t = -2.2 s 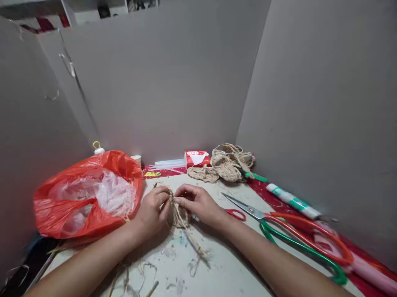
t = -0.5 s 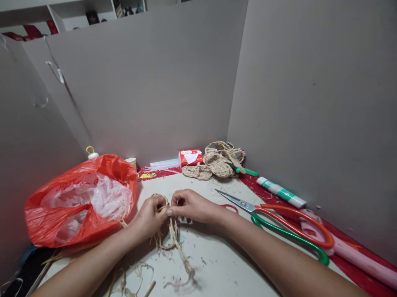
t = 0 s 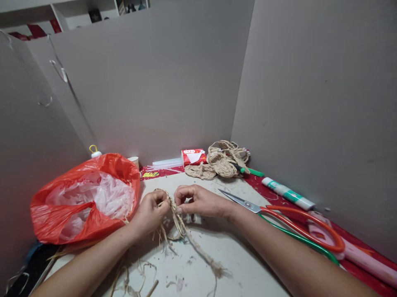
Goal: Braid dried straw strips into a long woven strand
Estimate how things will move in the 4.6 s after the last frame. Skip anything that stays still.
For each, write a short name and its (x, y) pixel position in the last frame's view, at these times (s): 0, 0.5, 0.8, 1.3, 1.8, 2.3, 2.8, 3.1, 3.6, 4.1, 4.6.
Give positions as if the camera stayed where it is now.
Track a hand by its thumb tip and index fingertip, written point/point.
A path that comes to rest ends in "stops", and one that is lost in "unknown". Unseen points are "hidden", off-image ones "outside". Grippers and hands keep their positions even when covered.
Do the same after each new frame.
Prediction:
braided straw strand: (177, 219) (178, 217) (179, 218) (183, 205) (192, 200) (210, 157) (183, 188) (158, 186) (170, 193) (169, 191) (172, 190)
left hand: (168, 202)/(164, 209) (170, 200)/(165, 209) (169, 201)/(164, 208) (168, 191)/(163, 201) (155, 181)/(158, 184) (139, 179)/(137, 180) (146, 179)/(146, 183) (153, 184)/(154, 191) (168, 196)/(162, 203) (169, 192)/(168, 197) (170, 194)/(174, 200)
right hand: (177, 212)/(180, 210) (176, 207)/(181, 208) (177, 205)/(182, 210) (178, 195)/(179, 197) (203, 155)/(205, 163) (287, 132)/(283, 132) (225, 162)/(231, 167) (168, 186)/(164, 176) (179, 186)/(176, 188) (176, 190)/(174, 191) (181, 187)/(180, 187)

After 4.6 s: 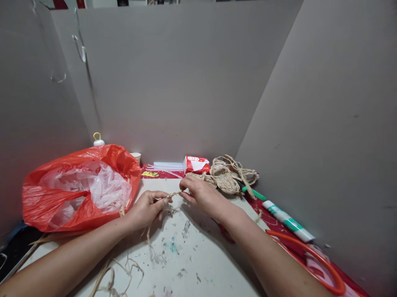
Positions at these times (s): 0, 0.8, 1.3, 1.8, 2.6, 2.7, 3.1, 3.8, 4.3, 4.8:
braided straw strand: (174, 195) (175, 195) (173, 195) (167, 189) (168, 192) (168, 195) stops
left hand: (172, 199)/(174, 205) (175, 205)/(176, 214) (175, 202)/(175, 184) (165, 198)/(172, 197) (168, 200)/(174, 197) (167, 202)/(175, 198) (167, 209)/(175, 203) (166, 211)/(170, 215) (163, 208)/(169, 193) (162, 205)/(170, 197)
right hand: (183, 192)/(183, 193) (182, 194)/(184, 193) (180, 198)/(181, 190) (178, 186)/(176, 179) (174, 185)/(170, 174) (173, 186)/(169, 174) (170, 195)/(165, 177) (168, 202)/(161, 183) (171, 196)/(168, 178) (172, 199)/(165, 176)

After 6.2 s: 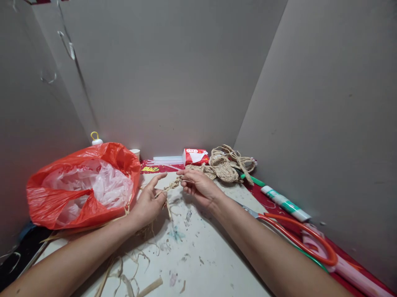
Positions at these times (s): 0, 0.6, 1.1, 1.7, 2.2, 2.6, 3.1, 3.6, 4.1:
braided straw strand: (172, 186) (177, 190) (169, 196) (170, 197) (168, 200) (168, 199) (169, 200) (171, 200) (173, 201)
left hand: (168, 194)/(168, 177) (171, 207)/(184, 193) (169, 196)/(168, 195) (170, 178)/(171, 181) (171, 189)/(172, 188) (173, 185)/(172, 186) (173, 186)/(169, 186) stops
right hand: (181, 178)/(180, 172) (177, 177)/(181, 177) (174, 173)/(174, 174) (165, 168)/(167, 167) (166, 180)/(170, 186) (172, 192)/(173, 191) (174, 192)/(173, 189) (171, 187)/(174, 192) (174, 180)/(176, 185)

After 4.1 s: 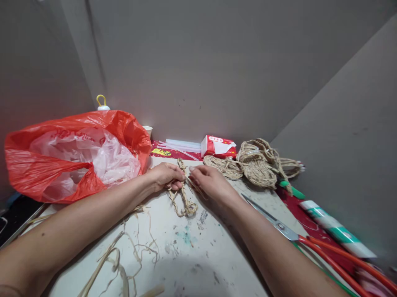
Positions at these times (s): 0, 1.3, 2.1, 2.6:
braided straw strand: (184, 194) (184, 195) (189, 197) (195, 193)
left hand: (184, 178)/(185, 177) (183, 179)/(185, 183) (187, 188)/(187, 194) (185, 178)/(186, 182)
right hand: (189, 169)/(191, 176) (185, 181)/(187, 186) (187, 179)/(198, 185) (189, 179)/(194, 182)

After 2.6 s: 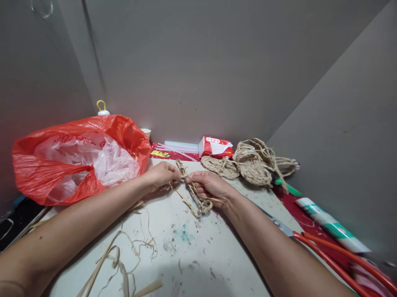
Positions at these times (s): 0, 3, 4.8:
left hand: (183, 178)/(183, 182) (216, 57)/(221, 71) (161, 197)/(152, 200)

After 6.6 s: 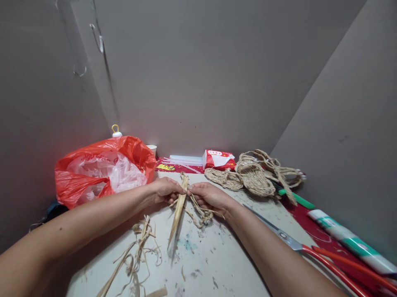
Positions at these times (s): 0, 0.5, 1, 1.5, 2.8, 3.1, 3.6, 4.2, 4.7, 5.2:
wide dried straw strip: (178, 212) (184, 215) (181, 213) (185, 216) (158, 176) (95, 176) (96, 183) (96, 191) stops
thin dried straw strip: hidden hidden hidden hidden hidden hidden hidden (191, 216) (182, 233) (196, 235)
left hand: (190, 194)/(180, 191) (185, 192)/(183, 193) (184, 189)/(180, 189) (189, 188)/(185, 189) (156, 164)/(151, 164) (107, 160)/(99, 159) (153, 169)/(148, 175) (182, 184)/(179, 184) (189, 196)/(183, 194) (189, 195)/(184, 197)

